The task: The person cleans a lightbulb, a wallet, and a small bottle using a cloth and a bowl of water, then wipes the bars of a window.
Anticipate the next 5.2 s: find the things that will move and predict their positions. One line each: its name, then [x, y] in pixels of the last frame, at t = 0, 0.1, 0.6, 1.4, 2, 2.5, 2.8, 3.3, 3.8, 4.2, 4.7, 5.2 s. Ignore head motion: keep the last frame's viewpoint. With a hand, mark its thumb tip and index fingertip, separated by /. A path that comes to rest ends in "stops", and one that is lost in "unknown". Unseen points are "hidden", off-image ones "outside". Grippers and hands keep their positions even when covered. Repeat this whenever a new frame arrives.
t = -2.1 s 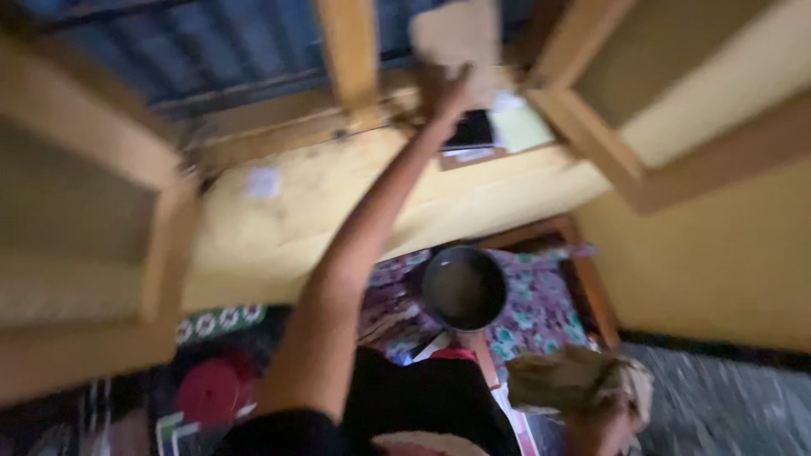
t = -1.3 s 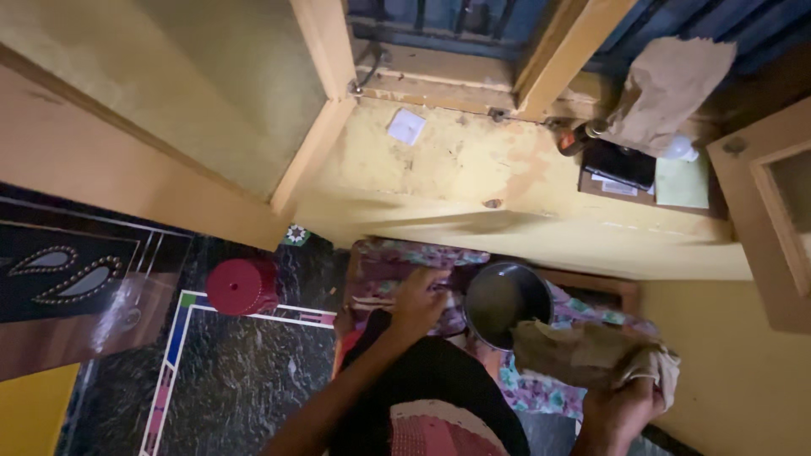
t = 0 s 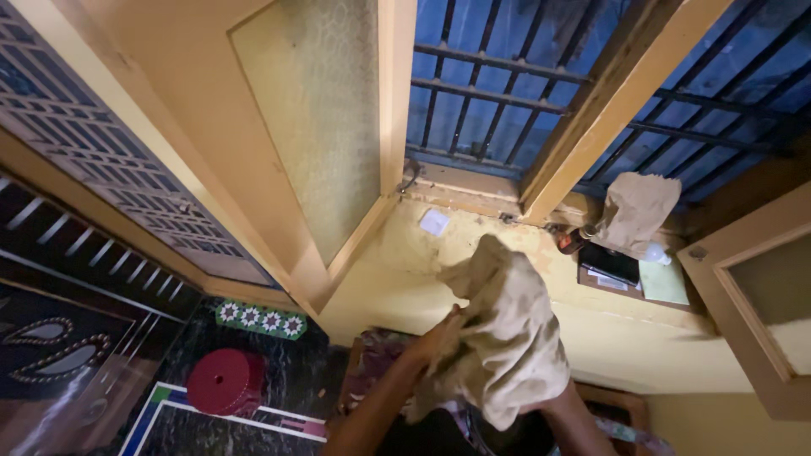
khaki cleaning cloth: [499, 332] [500, 319] [474, 264] [595, 137] outside [678, 53] [614, 128] [662, 82] [586, 203] [661, 282] outside outside
left hand: [475, 335]/[482, 303] [455, 334]/[458, 302] [432, 313]/[425, 279] [556, 187]/[546, 169] [676, 70]/[665, 43] [633, 135]/[632, 110] [601, 180]/[601, 167] [657, 181]/[648, 147] [587, 262]/[588, 246] [623, 362]/[631, 331] outside outside
right hand: [499, 328]/[497, 313] [495, 311]/[487, 298] [538, 253]/[508, 240] [591, 150]/[593, 123] outside [670, 34]/[675, 24] [618, 92]/[619, 79] [623, 44]/[637, 30] [569, 188]/[569, 177] [652, 253]/[663, 245] outside outside

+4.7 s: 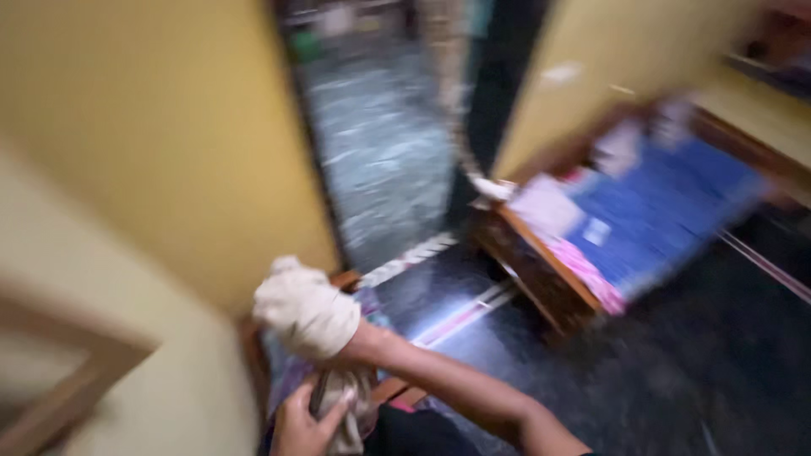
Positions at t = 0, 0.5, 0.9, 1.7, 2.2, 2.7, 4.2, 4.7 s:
khaki cleaning cloth: [312, 323] [485, 350] [441, 353] [74, 379] outside outside outside outside
left hand: [347, 399]/[331, 370] [482, 433]/[464, 391] [451, 421]/[435, 393] [155, 404]/[104, 382] outside outside outside outside
right hand: [277, 339]/[270, 326] [471, 352]/[469, 336] [431, 373]/[425, 357] [63, 392]/[42, 409] unknown

